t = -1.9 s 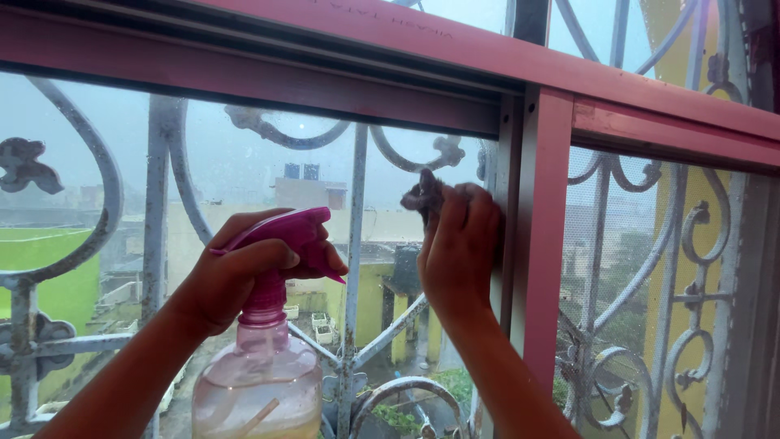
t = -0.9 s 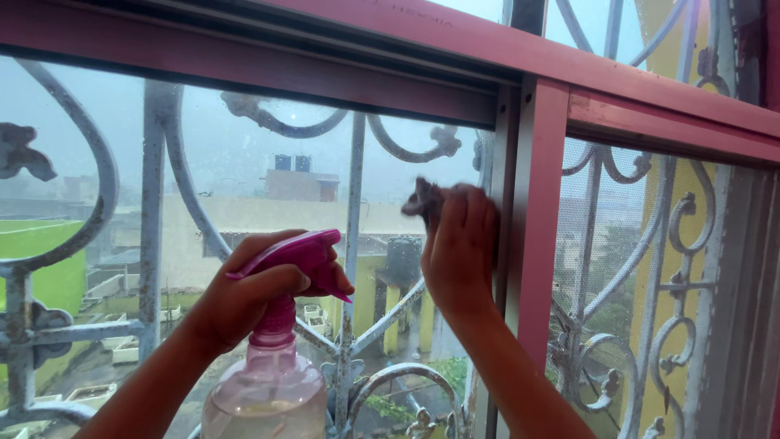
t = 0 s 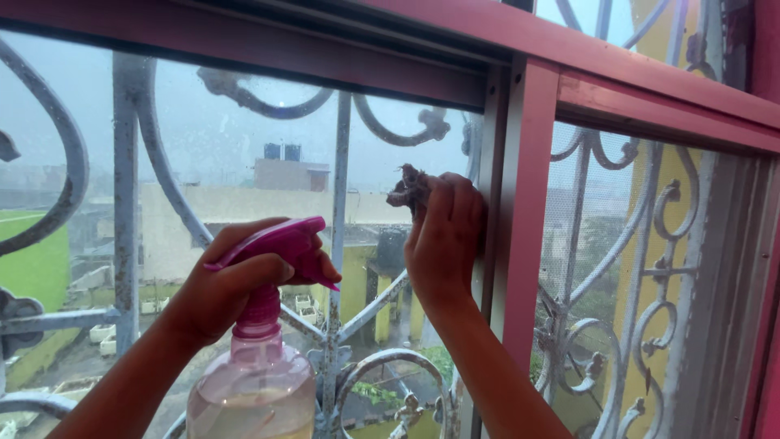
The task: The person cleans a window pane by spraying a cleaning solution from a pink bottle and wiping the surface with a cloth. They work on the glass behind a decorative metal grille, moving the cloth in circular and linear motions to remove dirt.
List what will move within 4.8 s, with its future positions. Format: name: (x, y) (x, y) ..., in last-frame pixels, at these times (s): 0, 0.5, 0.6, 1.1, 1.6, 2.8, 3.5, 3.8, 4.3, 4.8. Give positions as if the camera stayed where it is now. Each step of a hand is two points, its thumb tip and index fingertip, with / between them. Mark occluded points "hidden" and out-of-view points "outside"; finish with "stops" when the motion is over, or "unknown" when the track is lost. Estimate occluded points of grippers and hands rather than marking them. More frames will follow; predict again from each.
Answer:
crumpled gray cloth: (422, 191) (431, 121) (427, 137) (433, 113) (419, 178) (422, 123) (422, 205) (428, 114) (426, 191) (428, 158)
right hand: (425, 206)/(430, 187) (436, 139)/(441, 120) (432, 156)/(438, 137) (435, 129)/(434, 107) (416, 190)/(418, 176) (431, 143)/(418, 115) (427, 223)/(416, 191) (438, 133)/(426, 111) (429, 209)/(416, 176) (435, 174)/(422, 143)

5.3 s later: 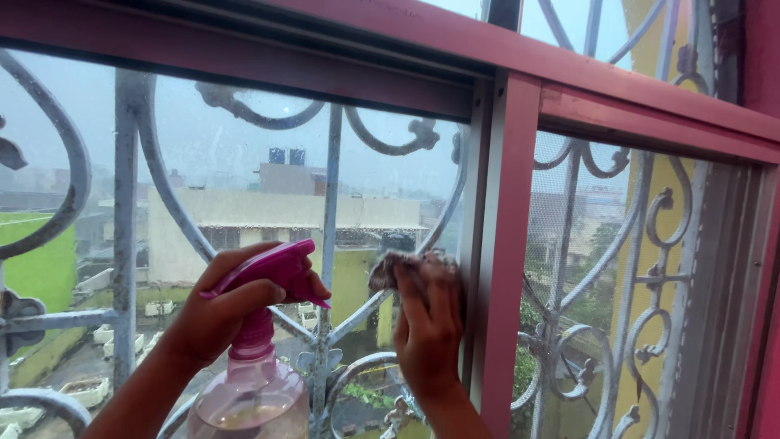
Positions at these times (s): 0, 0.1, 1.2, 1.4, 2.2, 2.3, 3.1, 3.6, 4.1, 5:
clear spray bottle with pink trigger: (251, 368) (249, 369) (249, 367) (251, 368) (250, 376) (253, 375) (269, 399) (272, 402) (269, 407) (272, 408)
crumpled gray cloth: (408, 272) (408, 272) (405, 212) (405, 107) (410, 268) (411, 261) (414, 282) (422, 231) (412, 300) (412, 317)
left hand: (277, 293)/(304, 254) (277, 293)/(304, 255) (270, 295)/(289, 255) (268, 299)/(279, 252) (272, 303)/(293, 259) (273, 298)/(289, 254) (292, 329)/(301, 282) (292, 333)/(308, 281) (289, 338)/(299, 287) (292, 340)/(298, 292)
right hand: (409, 286)/(398, 255) (410, 292)/(398, 263) (408, 223)/(384, 202) (418, 123)/(396, 103) (414, 287)/(398, 265) (415, 278)/(402, 255) (418, 301)/(402, 279) (426, 252)/(413, 230) (415, 318)/(402, 299) (414, 331)/(402, 315)

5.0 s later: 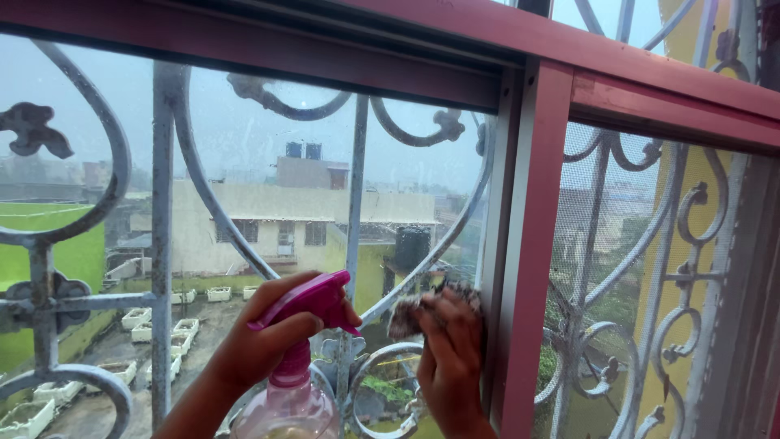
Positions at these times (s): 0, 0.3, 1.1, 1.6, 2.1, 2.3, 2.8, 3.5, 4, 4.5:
clear spray bottle with pink trigger: (289, 394) (290, 393) (289, 398) (291, 397) (295, 393) (295, 393) (292, 404) (300, 424) (303, 430) (300, 433)
crumpled gray cloth: (429, 310) (435, 242) (435, 237) (429, 320) (436, 242) (435, 285) (437, 246) (437, 293) (432, 337) (435, 263)
left hand: (309, 328)/(315, 281) (311, 330)/(324, 275) (309, 333)/(321, 278) (309, 332)/(319, 279) (313, 332)/(327, 278) (313, 331)/(326, 278) (309, 342)/(321, 289) (324, 366)/(328, 313) stops
right hand: (430, 324)/(418, 308) (438, 264)/(426, 242) (439, 258)/(426, 235) (432, 337)/(418, 319) (439, 262)/(426, 239) (436, 306)/(422, 281) (442, 269)/(430, 245) (438, 311)/(429, 291) (429, 356)/(420, 333) (439, 286)/(427, 259)

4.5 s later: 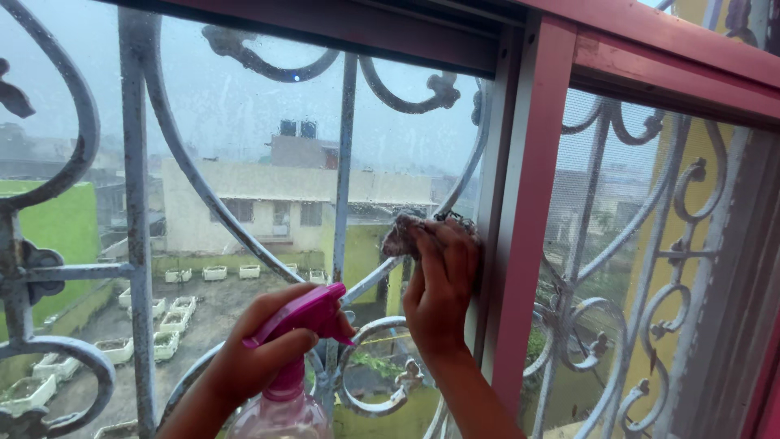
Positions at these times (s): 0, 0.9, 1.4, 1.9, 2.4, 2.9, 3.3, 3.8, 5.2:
clear spray bottle with pink trigger: (283, 405) (283, 399) (286, 396) (340, 372) (362, 372) (266, 352) (260, 363) (268, 375) (274, 405)
crumpled gray cloth: (423, 237) (422, 211) (420, 311) (426, 304) (429, 304) (410, 315) (417, 235) (422, 244) (417, 325)
left hand: (308, 343)/(319, 287) (303, 343)/(314, 286) (310, 340)/(317, 286) (369, 338)/(371, 298) (379, 340)/(393, 300) (294, 284)/(317, 255) (280, 300)/(293, 246) (293, 320)/(310, 264) (298, 341)/(307, 284)
right hand: (427, 260)/(414, 232) (427, 236)/(419, 210) (418, 331)/(406, 310) (408, 333)/(399, 314) (392, 334)/(401, 316) (398, 337)/(393, 324) (416, 255)/(397, 231) (423, 272)/(410, 241) (417, 344)/(407, 328)

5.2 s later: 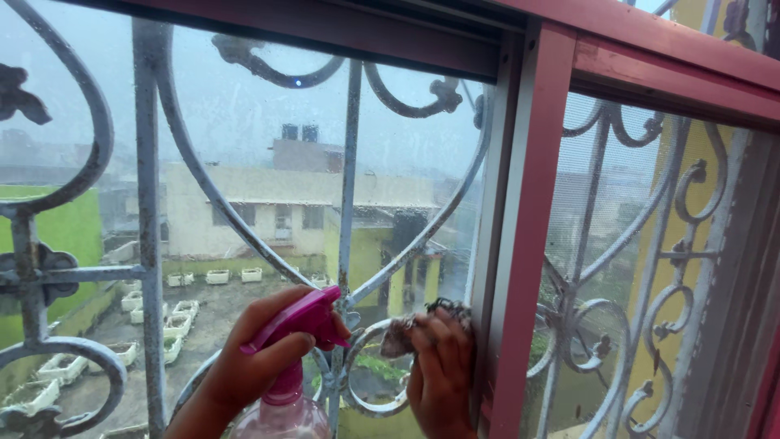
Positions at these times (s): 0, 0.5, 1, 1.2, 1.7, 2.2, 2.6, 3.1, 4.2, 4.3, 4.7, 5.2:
clear spray bottle with pink trigger: (282, 409) (286, 415) (285, 432) (287, 430) (283, 436) (288, 434) outside outside outside outside outside outside
crumpled gray cloth: (423, 328) (427, 280) (419, 343) (424, 276) (419, 378) (424, 281) (420, 380) (425, 333) (428, 380) (424, 391) (428, 325) (425, 405)
left hand: (304, 344)/(313, 287) (305, 352)/(314, 294) (310, 369)/(315, 315) (310, 367)/(317, 310) (308, 374)/(311, 313) (311, 371)/(320, 312) (310, 378)/(315, 320) (324, 389)/(331, 333) (332, 412)/(334, 352) (329, 411)/(340, 354) (331, 407)/(334, 351) (336, 417)/(357, 372)
right hand: (423, 347)/(412, 330) (428, 302)/(416, 284) (416, 361)/(410, 345) (424, 298)/(416, 279) (415, 396)/(408, 381) (423, 302)/(412, 277) (415, 402)/(406, 383) (424, 348)/(417, 336) (431, 400)/(426, 388) (429, 417)/(421, 405) (436, 344)/(432, 327) (425, 418)/(422, 413)

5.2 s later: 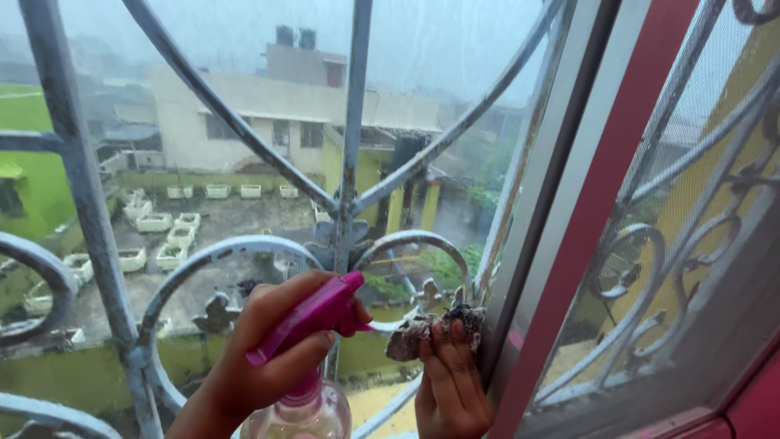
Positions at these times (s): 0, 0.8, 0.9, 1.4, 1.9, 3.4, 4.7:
clear spray bottle with pink trigger: (299, 396) (298, 421) (300, 417) (301, 424) (309, 434) (316, 436) outside
crumpled gray cloth: (433, 333) (433, 306) (431, 331) (423, 389) (423, 348) (423, 392) (422, 402)
left hand: (323, 341)/(352, 290) (320, 358)/(350, 308) (323, 356)/(350, 303) (321, 364)/(350, 311) (328, 384)/(351, 333) (332, 396)/(328, 341) outside/(315, 402)
right hand: (431, 347)/(428, 341) (428, 324)/(429, 308) (424, 348)/(426, 334) (421, 408)/(421, 383) (411, 361)/(411, 352) (413, 412)/(413, 397) (412, 418)/(414, 406)

